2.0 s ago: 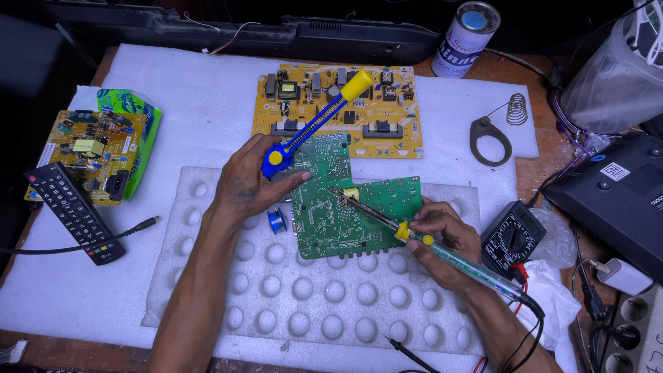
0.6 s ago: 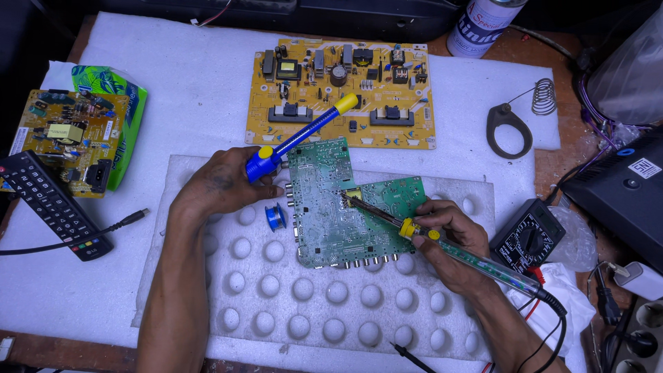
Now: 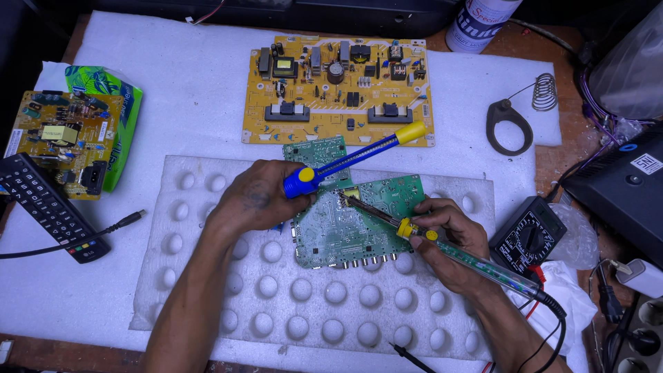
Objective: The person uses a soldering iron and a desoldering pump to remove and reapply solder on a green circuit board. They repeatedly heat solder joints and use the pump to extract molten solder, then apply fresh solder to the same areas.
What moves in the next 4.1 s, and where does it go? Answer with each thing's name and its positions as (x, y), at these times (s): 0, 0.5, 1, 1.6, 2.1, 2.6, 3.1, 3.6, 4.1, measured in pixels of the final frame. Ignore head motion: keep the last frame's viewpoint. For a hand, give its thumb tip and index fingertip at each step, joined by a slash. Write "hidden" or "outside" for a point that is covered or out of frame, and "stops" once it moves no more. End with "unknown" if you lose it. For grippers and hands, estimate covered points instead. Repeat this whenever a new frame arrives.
soldering iron with yellow collar and clear green handle: (427, 236) (427, 237) (427, 238) (426, 239) (425, 239) (426, 239) (485, 228) (519, 310) (484, 322)
blue and yellow desoldering pump: (309, 178) (319, 186) (319, 185) (311, 180) (313, 179) (314, 180) (265, 160) (350, 328) (372, 366)
left hand: (308, 202)/(308, 192) (318, 207)/(317, 202) (316, 205)/(317, 199) (317, 203)/(311, 195) (320, 202)/(312, 192) (318, 202)/(314, 190) (290, 193)/(271, 167) (371, 368)/(337, 316) outside/(388, 347)
right hand: (414, 237)/(417, 223) (413, 237)/(417, 223) (413, 239)/(416, 224) (413, 239)/(417, 226) (412, 240)/(415, 225) (412, 240)/(416, 225) (477, 221)/(480, 209) (518, 314)/(522, 282) (482, 322)/(488, 296)

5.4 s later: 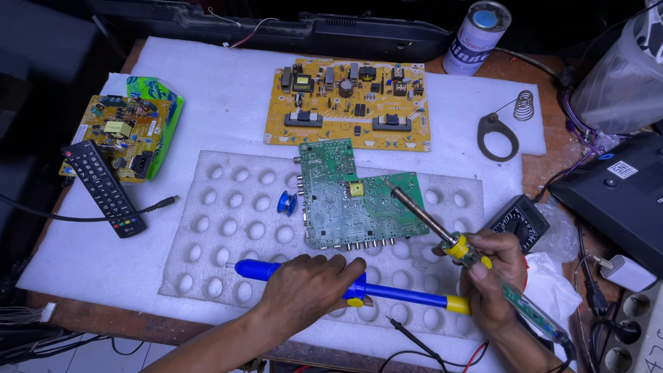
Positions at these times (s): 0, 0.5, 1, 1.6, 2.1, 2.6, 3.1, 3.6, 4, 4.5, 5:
soldering iron with yellow collar and clear green handle: (479, 264) (453, 307) (413, 319) (403, 310) (418, 232) (410, 239) (405, 235) (405, 235) (405, 234) (407, 235) (430, 235)
blue and yellow desoldering pump: (350, 286) (330, 308) (344, 325) (338, 316) (271, 197) (319, 82) (297, 82) (295, 84) (304, 88) (308, 89) (336, 143)
left hand: (345, 284)/(343, 273) (325, 296)/(334, 297) (376, 317)/(380, 320) (373, 305)/(371, 309) (277, 233)/(280, 179) (307, 92)/(327, 47) (279, 94)/(304, 62) (276, 97)/(301, 67) (285, 101)/(312, 71) (289, 101)/(315, 74) (326, 163)/(345, 124)
right hand: (478, 266)/(479, 244) (461, 313)/(450, 290) (422, 324)/(417, 296) (408, 315)/(406, 288) (406, 225)/(415, 212) (396, 234)/(402, 223) (394, 233)/(400, 224) (394, 235)/(400, 224) (395, 233)/(402, 223) (396, 234)/(402, 225) (419, 232)/(427, 224)

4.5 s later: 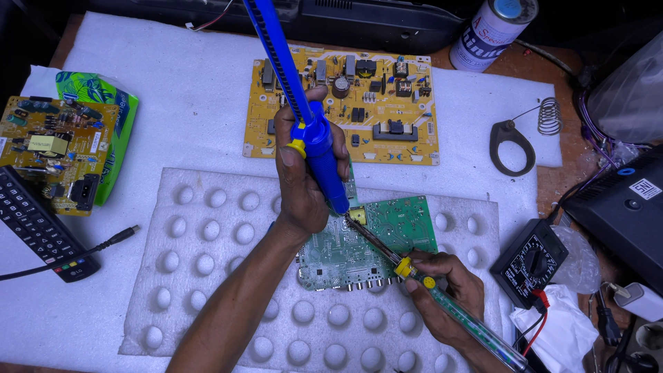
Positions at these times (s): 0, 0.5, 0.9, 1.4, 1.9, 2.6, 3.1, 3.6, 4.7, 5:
soldering iron with yellow collar and clear green handle: (424, 283) (453, 287) (466, 271) (515, 277) (532, 267) (512, 262) (538, 324) outside (445, 283) (439, 277)
blue and yellow desoldering pump: (310, 127) (349, 203) (298, 132) (309, 154) (316, 173) (313, 173) (363, 313) (356, 362) (336, 151) (323, 144)
green L-shaped circuit board: (352, 227) (352, 227) (351, 228) (356, 226) (364, 237) (356, 229) stops
left hand: (286, 153)/(317, 99) (339, 238)/(358, 169) (333, 156)/(302, 139) (336, 206)/(309, 154) (348, 227)/(320, 164) (334, 213)/(315, 161) (357, 275)/(364, 284) (374, 342)/(378, 355) (325, 178)/(342, 113) (312, 174)/(333, 114)
right hand: (410, 282)/(418, 269) (440, 284)/(448, 273) (454, 265)/(462, 254) (511, 275)/(521, 257) (528, 257)/(541, 240) (509, 253)/(523, 235) (541, 332)/(545, 291) outside/(451, 342) (430, 278)/(436, 266) (426, 275)/(428, 260)

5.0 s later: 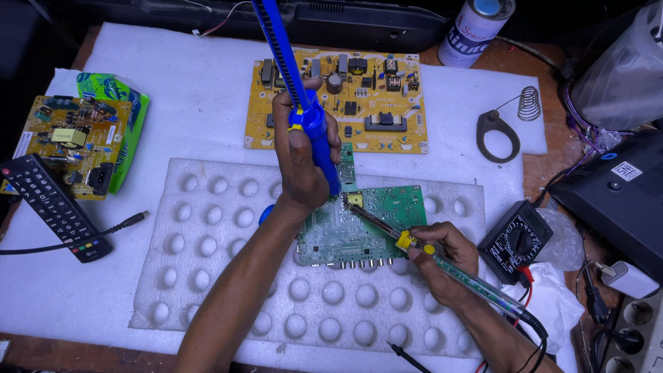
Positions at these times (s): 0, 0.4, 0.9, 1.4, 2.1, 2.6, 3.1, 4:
blue and yellow desoldering pump: (307, 114) (295, 119) stops
left hand: (294, 135)/(317, 91) (280, 142)/(304, 94) stops

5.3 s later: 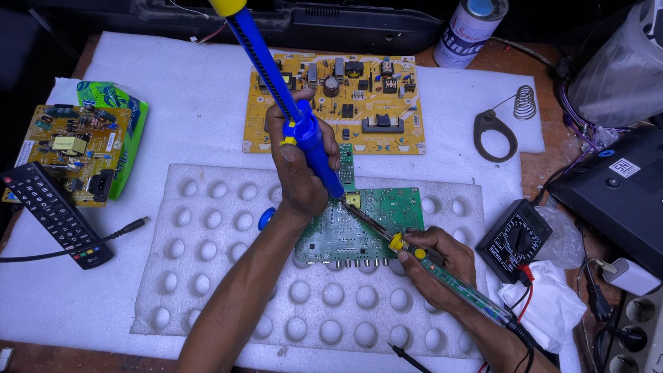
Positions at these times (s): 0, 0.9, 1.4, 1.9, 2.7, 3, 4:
soldering iron with yellow collar and clear green handle: (417, 256) (465, 231) (456, 219) (463, 218) (482, 222) (480, 222) (466, 228)
blue and yellow desoldering pump: (301, 126) (301, 125) (286, 153) (282, 157) stops
green L-shaped circuit board: (348, 211) (348, 211) (348, 211) (355, 207) (370, 198) stops
left hand: (285, 151)/(308, 101) (308, 139)/(295, 94) (306, 149)/(277, 132) (332, 168)/(297, 154) (353, 168)/(323, 135) (360, 192)/(321, 129) (355, 201)/(318, 141)
right hand: (404, 253)/(409, 239) (458, 224)/(467, 211) (452, 215)/(454, 194) (439, 225)/(461, 196) (452, 226)/(483, 199) (452, 228)/(483, 201) (446, 235)/(466, 207)

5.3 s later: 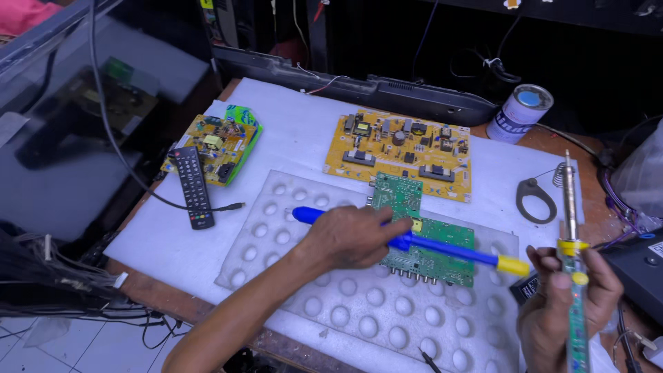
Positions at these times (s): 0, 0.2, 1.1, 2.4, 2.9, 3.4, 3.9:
soldering iron with yellow collar and clear green handle: (573, 269) (545, 281) (464, 331) (517, 252) (502, 263) (488, 265) (483, 257)
blue and yellow desoldering pump: (399, 237) (395, 279) (393, 350) (379, 153) (371, 143) (370, 140) (372, 159)
green L-shaped circuit board: (413, 233) (413, 233) (413, 233) (420, 205) (418, 204) (417, 203) (409, 215)
left hand: (389, 238)/(404, 220) (381, 270)/(402, 264) outside/(434, 341) (398, 185)/(382, 134) (393, 171)/(379, 140) (392, 170)/(377, 140) (383, 186)/(369, 166)
right hand: (556, 275)/(588, 255) (543, 301)/(558, 261) (464, 345)/(452, 302) (517, 249)/(521, 238) (495, 259)/(491, 253) (480, 261)/(475, 253) (477, 252)/(472, 245)

